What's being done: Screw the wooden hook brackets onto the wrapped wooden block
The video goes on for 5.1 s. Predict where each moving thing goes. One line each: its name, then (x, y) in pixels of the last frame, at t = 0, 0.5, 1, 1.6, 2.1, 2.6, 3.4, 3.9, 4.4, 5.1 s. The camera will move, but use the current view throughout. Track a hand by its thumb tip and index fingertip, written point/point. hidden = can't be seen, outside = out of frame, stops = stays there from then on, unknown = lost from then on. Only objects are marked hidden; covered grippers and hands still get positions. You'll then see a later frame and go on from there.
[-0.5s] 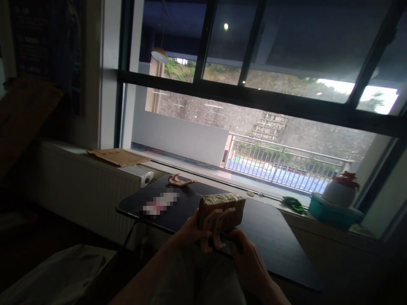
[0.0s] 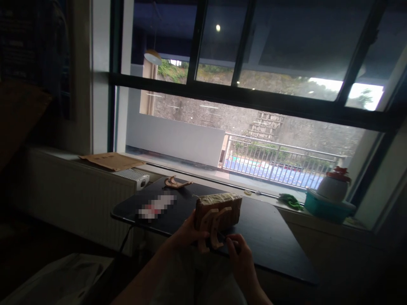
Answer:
right hand: (229, 238)/(226, 240) (226, 245)/(222, 246) (229, 238)/(227, 237) (233, 233)/(228, 238) (230, 245)/(225, 240) (232, 249)/(227, 238) (227, 248)/(225, 244) (231, 241)/(228, 243) (228, 244)/(224, 243) (230, 249)/(223, 241)

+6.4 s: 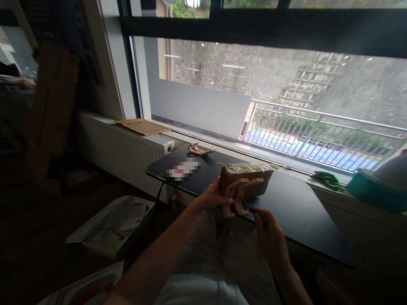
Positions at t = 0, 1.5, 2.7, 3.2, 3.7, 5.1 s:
black-handled screwdriver: (258, 214) (257, 211) (251, 210) (251, 209) (252, 207) (250, 211)

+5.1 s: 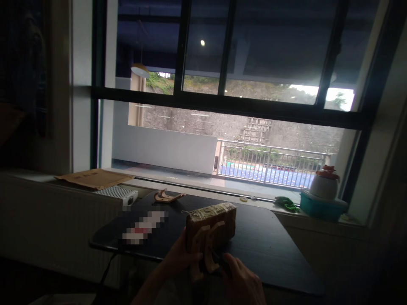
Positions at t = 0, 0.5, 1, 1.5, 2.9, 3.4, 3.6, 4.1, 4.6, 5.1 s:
wrapped wooden block with hook brackets: (211, 227) (210, 227) (210, 227) (211, 228) (214, 203) (214, 202) (214, 202) (211, 197) (205, 196) (205, 196)
black-handled screwdriver: (223, 263) (223, 263) (221, 261) (222, 257) (220, 222) (219, 225) (218, 226) (224, 196) (212, 190) (211, 191)
left hand: (200, 256)/(197, 228) (200, 256)/(196, 226) (200, 256)/(197, 225) (200, 256)/(197, 226) (207, 217)/(201, 199) (208, 216)/(198, 201) (207, 215)/(199, 201) (206, 206)/(201, 196) (202, 202)/(198, 191) (202, 200)/(198, 192)
right hand: (226, 265)/(221, 262) (224, 261)/(219, 268) (226, 268)/(219, 264) (228, 264)/(220, 258) (219, 223)/(218, 221) unknown

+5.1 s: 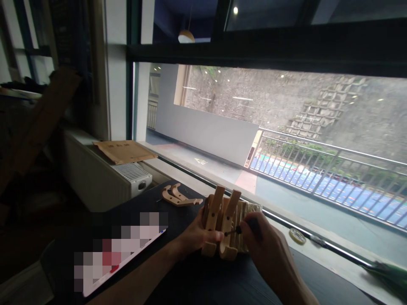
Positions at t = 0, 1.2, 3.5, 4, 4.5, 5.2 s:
wrapped wooden block with hook brackets: (231, 225) (228, 226) (230, 233) stops
black-handled screwdriver: (246, 227) (242, 223) (237, 217) (238, 220) (233, 218) (238, 215)
left hand: (224, 237)/(220, 208) (224, 234)/(218, 213) (223, 228)/(222, 217) stops
right hand: (243, 224)/(244, 228) (238, 218)/(241, 217) (234, 210)/(241, 221) (236, 209)/(243, 223) (232, 212)/(233, 218) (236, 205)/(240, 215)

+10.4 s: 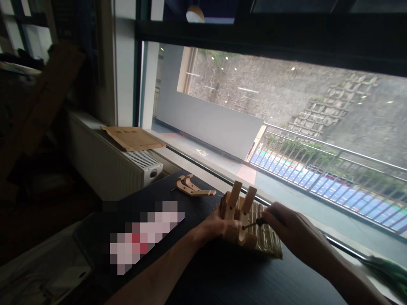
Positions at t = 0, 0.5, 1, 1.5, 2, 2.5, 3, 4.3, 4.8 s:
black-handled screwdriver: (265, 220) (274, 245) (270, 248) (268, 245) (262, 235) (259, 225) (262, 226) (262, 226) (269, 229)
right hand: (262, 214)/(266, 223) (275, 251)/(270, 247) (271, 255)/(266, 253) (268, 253)/(262, 250) (266, 242)/(261, 248) (260, 222)/(261, 227) (262, 223)/(265, 230) (260, 226)/(263, 228) (264, 225)/(266, 228)

